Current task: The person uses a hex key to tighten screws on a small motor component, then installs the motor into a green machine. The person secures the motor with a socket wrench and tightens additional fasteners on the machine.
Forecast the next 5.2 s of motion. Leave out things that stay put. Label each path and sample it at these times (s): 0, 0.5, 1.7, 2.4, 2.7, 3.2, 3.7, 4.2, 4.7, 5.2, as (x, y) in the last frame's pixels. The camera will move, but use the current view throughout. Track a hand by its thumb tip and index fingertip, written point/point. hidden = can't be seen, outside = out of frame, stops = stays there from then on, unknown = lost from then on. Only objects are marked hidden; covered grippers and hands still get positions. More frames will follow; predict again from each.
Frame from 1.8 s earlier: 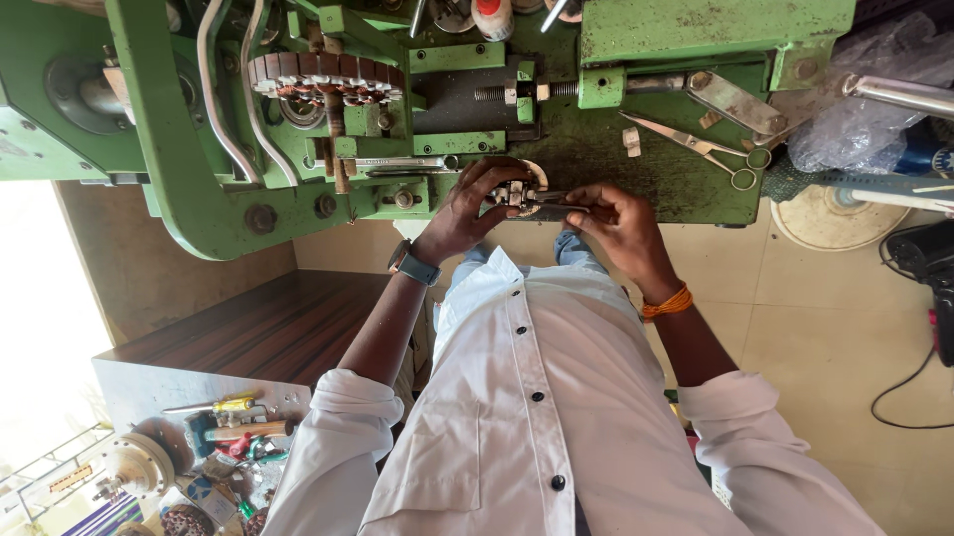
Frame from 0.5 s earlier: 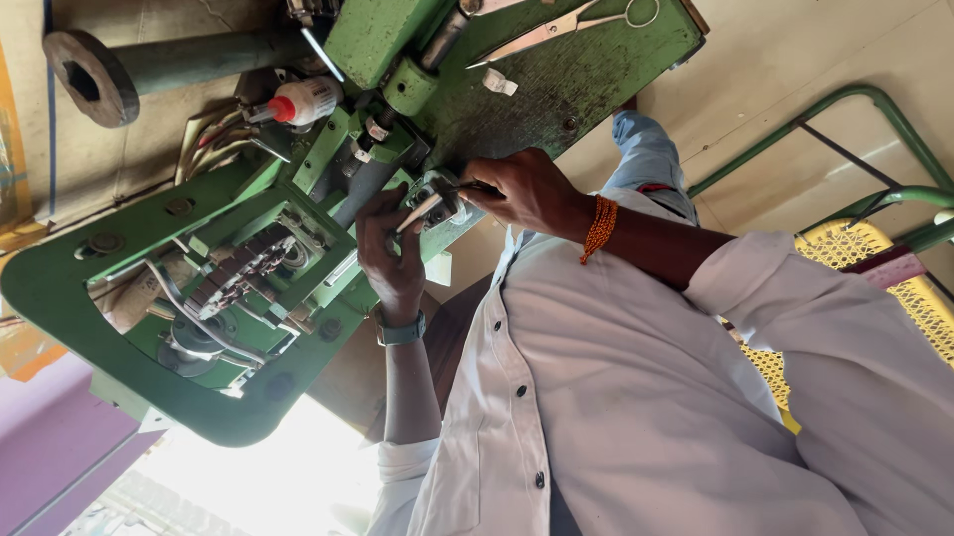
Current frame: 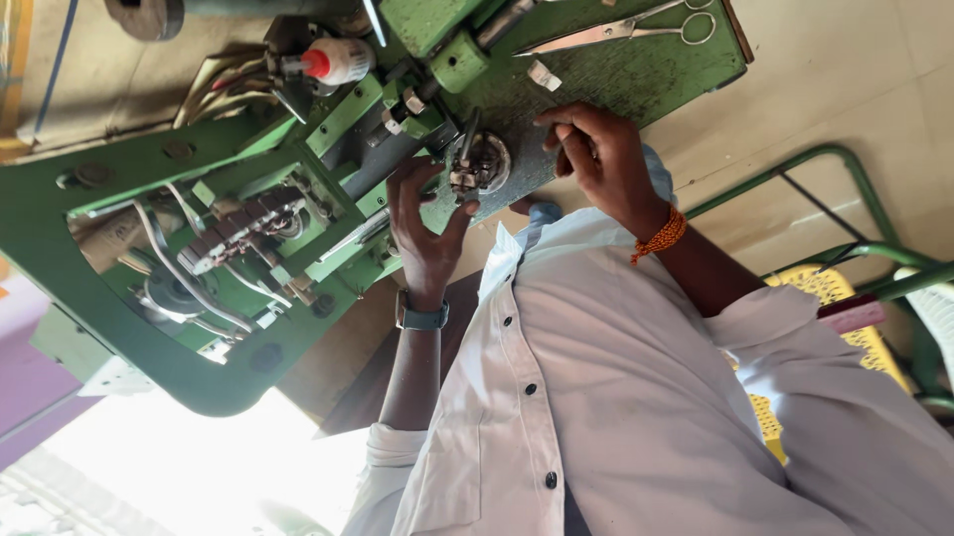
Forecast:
metal motor component with round flange: (474, 164) (470, 165) (471, 158) (474, 191) (476, 198) (463, 191) (471, 185) (454, 191) (446, 182) (456, 183)
L-shaped hex key: hidden hidden (508, 139) (492, 151) (485, 156) (483, 143) (516, 135) (491, 176) (477, 186) (477, 162)
left hand: (480, 199)/(436, 167) (488, 186)/(436, 158) (477, 172)/(457, 160) (476, 218)/(456, 181) (472, 222)/(453, 196) (453, 223)/(423, 192) (456, 196)/(451, 185) (431, 204)/(432, 193) (428, 190)/(421, 178) (441, 195)/(434, 180)
right hand: (557, 134)/(541, 129) (486, 144)/(500, 150) (509, 132)/(508, 140) (517, 210)/(493, 189) (509, 206)/(506, 190) (509, 186)/(501, 166) (547, 166)/(533, 138) (514, 193)/(499, 168) (500, 205)/(492, 190) (492, 182)/(502, 174)

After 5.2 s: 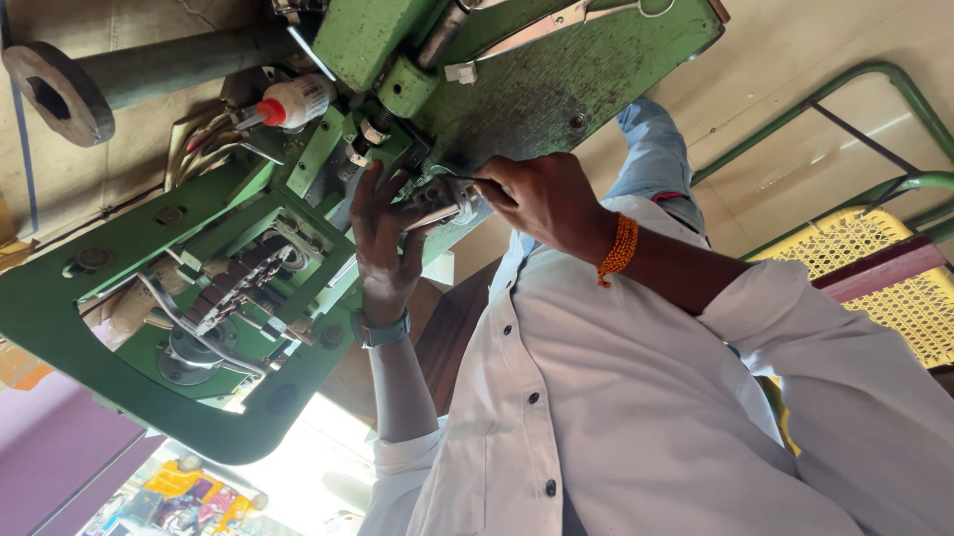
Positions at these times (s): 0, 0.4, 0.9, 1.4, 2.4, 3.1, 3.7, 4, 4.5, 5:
metal motor component with round flange: (441, 201) (442, 200) (462, 176) (450, 191) (439, 214) (433, 213) (434, 209) (435, 209) (453, 197) (452, 197)
L-shaped hex key: (459, 176) (482, 210) (506, 128) (467, 78) (454, 132) (471, 162) (465, 196) (476, 126) (494, 147) (492, 146)
left hand: (428, 215)/(417, 202) (426, 211)/(419, 203) (465, 177)/(448, 171) (468, 209)/(422, 188) (466, 222)/(433, 196) (461, 222)/(425, 198) (461, 218)/(425, 195) (463, 217)/(428, 197) (471, 209)/(443, 188) (467, 210)/(439, 190)
right hand: (478, 194)/(487, 183) (490, 223)/(490, 208) (520, 180)/(510, 164) (490, 154)/(467, 127) (483, 180)/(476, 168) (478, 160)/(480, 151) (481, 193)/(485, 185) (499, 131)/(493, 115) (519, 140)/(509, 128) (513, 134)/(504, 126)

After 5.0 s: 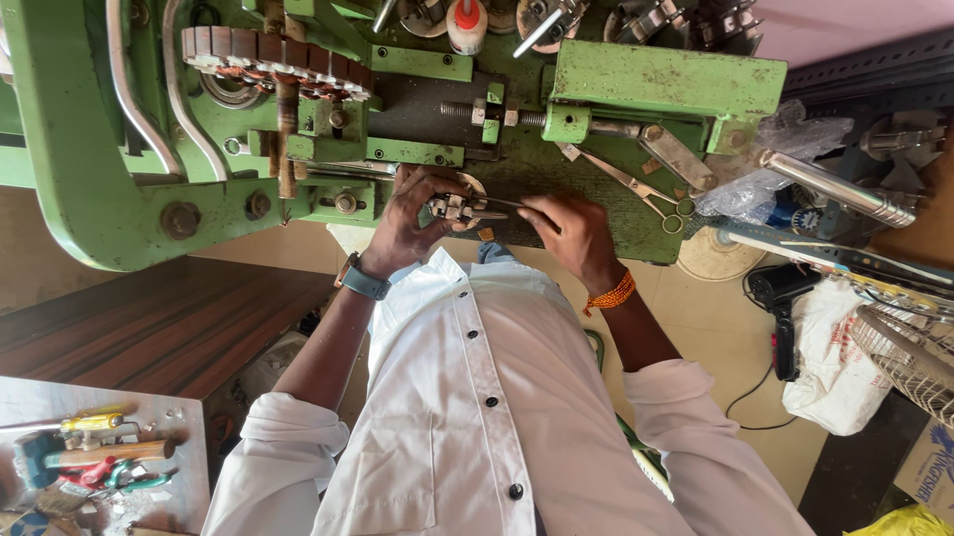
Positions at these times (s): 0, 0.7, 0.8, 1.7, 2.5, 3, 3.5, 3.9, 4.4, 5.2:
L-shaped hex key: (505, 203) (507, 202) (508, 206) (502, 202) (494, 218) (494, 217) (495, 224) (498, 223) (499, 218) (501, 212)
right hand: (526, 210)/(526, 201) (534, 196)/(531, 173) (534, 199)/(524, 191) (521, 215)/(521, 209) (519, 228)/(517, 214) (520, 225)/(518, 212) (518, 249)/(519, 224) (525, 213)/(516, 207) (520, 224)/(518, 205) (516, 223)/(517, 207)

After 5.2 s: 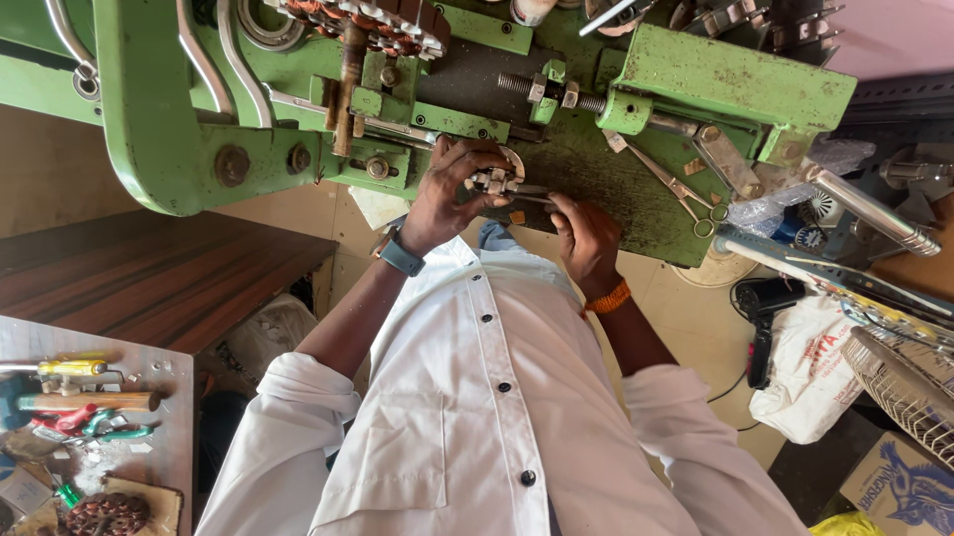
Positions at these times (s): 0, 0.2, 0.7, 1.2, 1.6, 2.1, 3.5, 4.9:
metal motor component with round flange: (496, 176) (496, 176) (508, 183) (451, 207) (386, 265) (340, 314) (323, 323) (279, 310)
L-shaped hex key: (532, 198) (528, 203) (591, 198) stops
long metal scissors: (675, 186) (675, 186) (675, 186) (654, 179) (489, 304) (397, 351) (384, 367) (360, 330)
left hand: (506, 204)/(502, 165) (501, 201)/(504, 161) (521, 200)/(520, 161) (435, 169)/(458, 162) (350, 232)/(375, 228) (305, 289)/(325, 290) (286, 300)/(305, 287) (254, 281)/(259, 285)
right hand: (553, 211)/(555, 195) (547, 226)/(552, 202) (646, 188)/(655, 175) (665, 199)/(677, 180) (479, 310)/(475, 289) (374, 357)/(358, 336) (358, 368)/(346, 346) (325, 335)/(317, 319)

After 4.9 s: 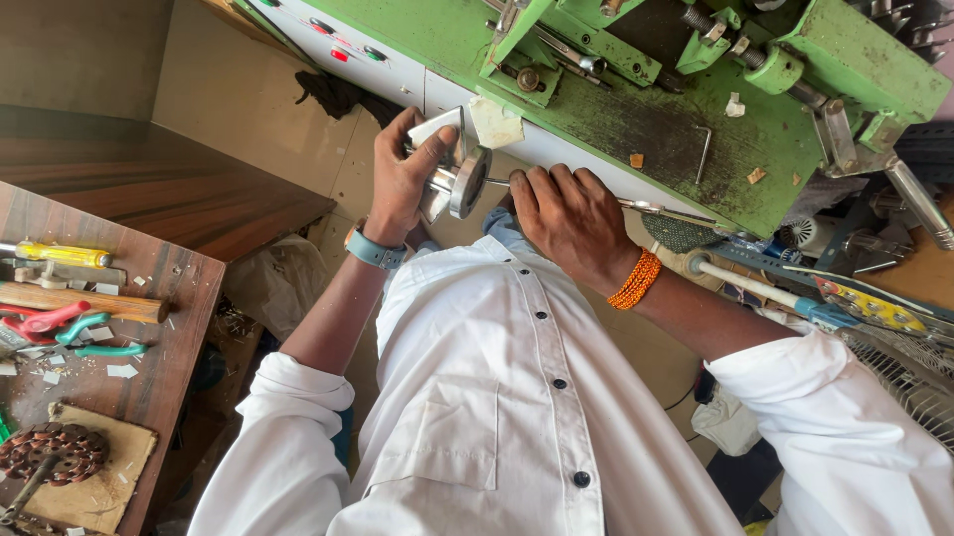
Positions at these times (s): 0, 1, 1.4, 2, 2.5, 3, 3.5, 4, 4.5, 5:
metal motor component with round flange: (456, 174) (449, 171) (439, 180) (437, 191) (439, 187) (426, 174) (428, 170) (424, 157) (421, 156) (491, 101)
long metal scissors: (574, 194) (549, 208) (548, 212) (550, 221) (557, 218) (553, 205) (550, 203) (565, 201) (626, 205) (749, 127)
left hand: (452, 132)/(436, 146) (424, 120)/(424, 136) (409, 130)/(415, 145) (406, 144)/(415, 156) (410, 137)/(416, 150) (398, 125)/(395, 143) (402, 118)/(402, 136) (407, 108)/(378, 136) (393, 100)/(374, 130) (412, 56)/(436, 23)
right hand: (529, 196)/(528, 177) (506, 200)/(510, 190) (494, 207)/(509, 204) (505, 224)/(489, 194) (510, 219)/(502, 199) (495, 206)/(495, 187) (493, 200)/(489, 177) (482, 187)/(489, 182) (589, 193)/(578, 196) (757, 93)/(763, 84)

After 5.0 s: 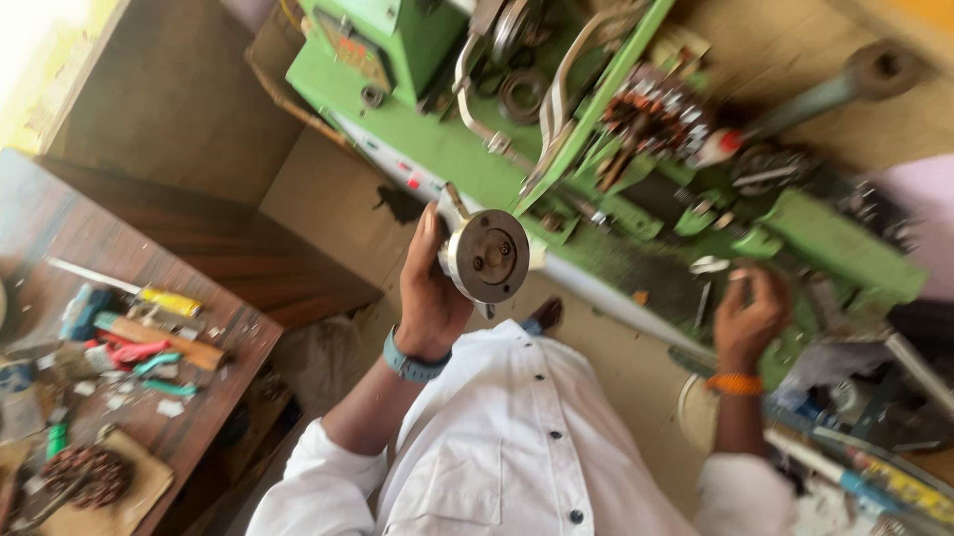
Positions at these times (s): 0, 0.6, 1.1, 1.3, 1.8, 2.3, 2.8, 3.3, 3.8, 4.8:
metal motor component with round flange: (484, 255) (950, 282) outside outside (530, 17) (539, 54) (527, 71) (537, 66) (547, 36) (553, 60)
long metal scissors: (742, 295) (755, 294) (766, 293) stops
left hand: (428, 219)/(452, 198) (843, 338)/(876, 281) (368, 123)/(389, 117) (426, 128)/(435, 134) (493, 82)/(511, 62) (507, 76)/(517, 69) (557, 114)/(564, 100) (598, 112)/(606, 120) (593, 121)/(622, 73) (611, 104)/(617, 126)
right hand: (735, 269)/(741, 263) outside outside outside (519, 46)/(572, 5) outside (677, 129)/(703, 95) (729, 115)/(731, 102) (692, 139)/(713, 114) (636, 76)/(670, 40)

